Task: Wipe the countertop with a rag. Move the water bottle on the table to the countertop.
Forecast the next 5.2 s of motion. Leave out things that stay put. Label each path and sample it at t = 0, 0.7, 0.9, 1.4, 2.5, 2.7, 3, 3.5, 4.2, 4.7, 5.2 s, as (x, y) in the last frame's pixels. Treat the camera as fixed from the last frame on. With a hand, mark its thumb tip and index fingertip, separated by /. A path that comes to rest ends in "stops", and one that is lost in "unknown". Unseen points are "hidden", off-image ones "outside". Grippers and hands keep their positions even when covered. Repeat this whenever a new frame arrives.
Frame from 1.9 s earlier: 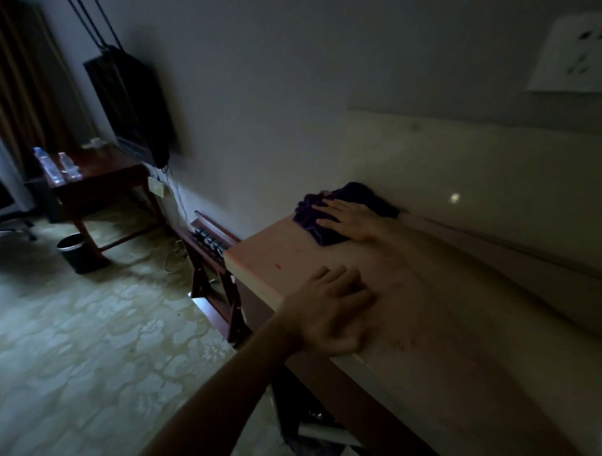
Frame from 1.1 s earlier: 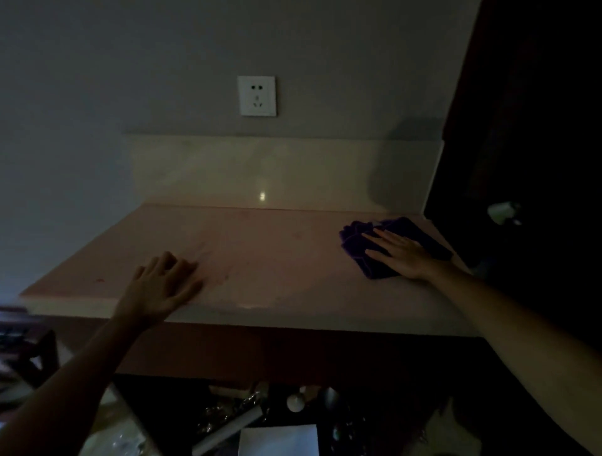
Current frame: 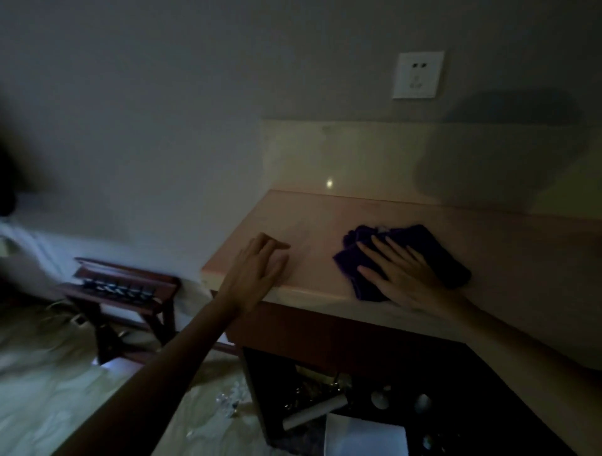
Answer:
purple rag: (400, 260) (231, 259) (267, 265) (457, 281) outside outside outside hidden hidden hidden hidden
left hand: (290, 258)/(293, 251) (171, 257)/(174, 256) (216, 247)/(217, 248) (402, 249)/(396, 246) (544, 314)/(524, 291) (544, 330)/(529, 313) outside outside outside unknown
right hand: (372, 265)/(368, 240) (203, 281)/(193, 259) (241, 290)/(224, 265) (435, 298)/(417, 265) outside outside outside outside outside outside outside

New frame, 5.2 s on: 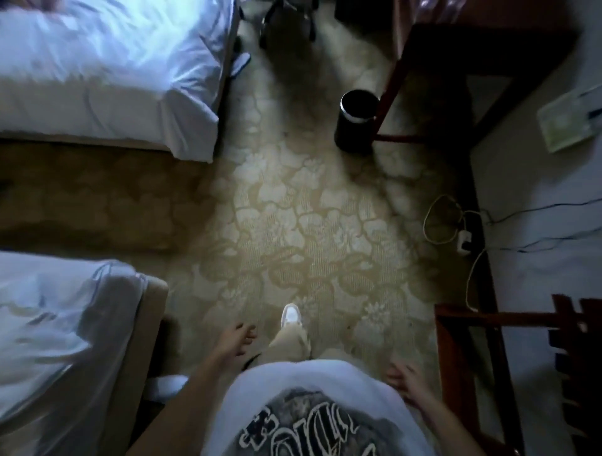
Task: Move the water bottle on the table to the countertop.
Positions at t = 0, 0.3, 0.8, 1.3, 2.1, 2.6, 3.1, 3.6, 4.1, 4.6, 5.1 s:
blue-capped water bottle: hidden outside outside outside outside outside outside (382, 15) (371, 90) (373, 263) outside
plain clear white-capped bottle: hidden outside outside outside outside outside outside (335, 34) (309, 101) (291, 260) outside
left hand: (252, 330)/(255, 336) (270, 180)/(275, 188) (243, 155)/(247, 156) (269, 7)/(270, 9) outside outside outside (365, 10)/(377, 6) (352, 82)/(369, 88) (352, 243)/(371, 268) outside
right hand: (393, 367)/(388, 373) (392, 282)/(386, 288) (335, 84)/(334, 90) (351, 49)/(349, 60) outside outside outside (347, 12)/(335, 31) (323, 79)/(310, 97) (316, 242)/(291, 265) outside

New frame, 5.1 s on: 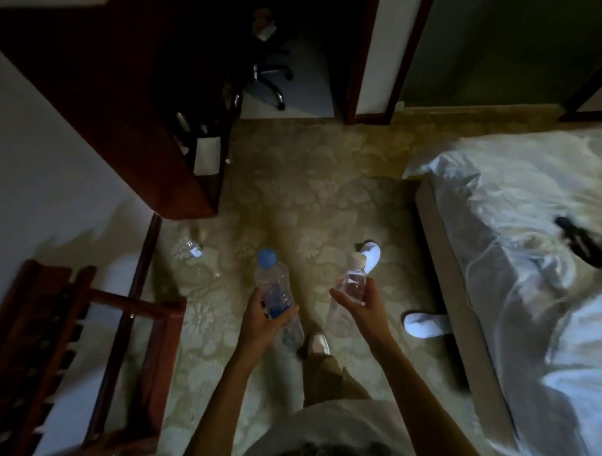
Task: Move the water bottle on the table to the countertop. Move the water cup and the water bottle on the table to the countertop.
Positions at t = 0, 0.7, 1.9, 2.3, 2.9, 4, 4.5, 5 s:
blue-capped water bottle: (278, 296) (245, 87) outside outside outside hidden hidden hidden
plain clear white-capped bottle: (348, 294) (290, 86) outside outside outside hidden hidden hidden
left hand: (299, 316)/(276, 288) (259, 96)/(245, 91) outside outside outside outside unknown
right hand: (333, 297)/(348, 282) (278, 87)/(287, 83) outside outside outside outside (243, 62)/(242, 67) (239, 102)/(238, 107)

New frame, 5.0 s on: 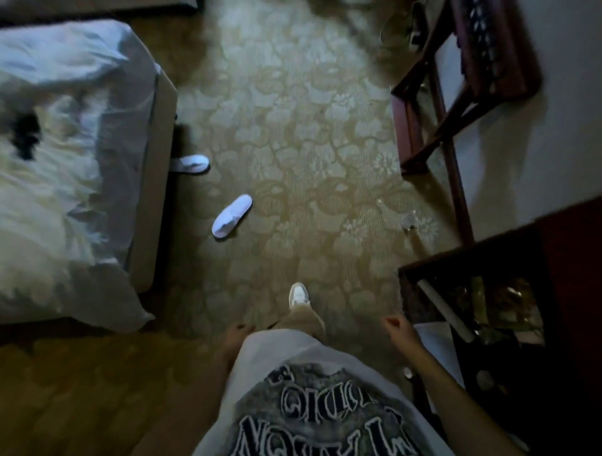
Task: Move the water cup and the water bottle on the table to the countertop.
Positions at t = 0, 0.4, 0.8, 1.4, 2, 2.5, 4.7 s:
left hand: (254, 326)/(256, 331) (266, 158)/(267, 165) (248, 133)/(255, 135) outside outside outside outside
right hand: (381, 325)/(382, 326) (391, 237)/(391, 244) (349, 63)/(349, 73) outside outside outside outside

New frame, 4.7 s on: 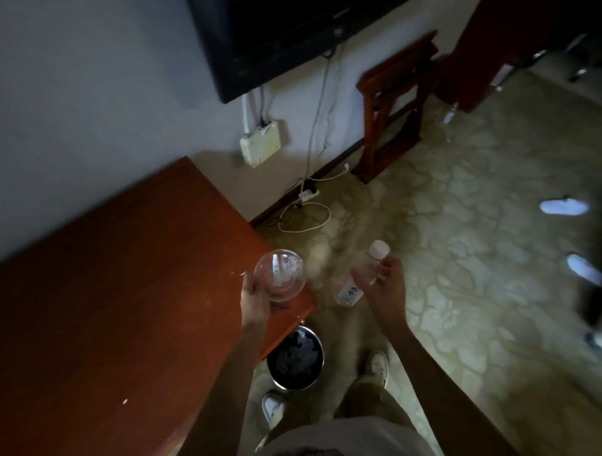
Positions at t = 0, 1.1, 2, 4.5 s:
white-capped bottle with white label: (362, 274) (598, 147) outside outside
shallow clear cup: (280, 275) (552, 124) outside outside
left hand: (262, 272)/(274, 271) (544, 109)/(545, 117) outside outside
right hand: (350, 272)/(371, 259) outside outside outside

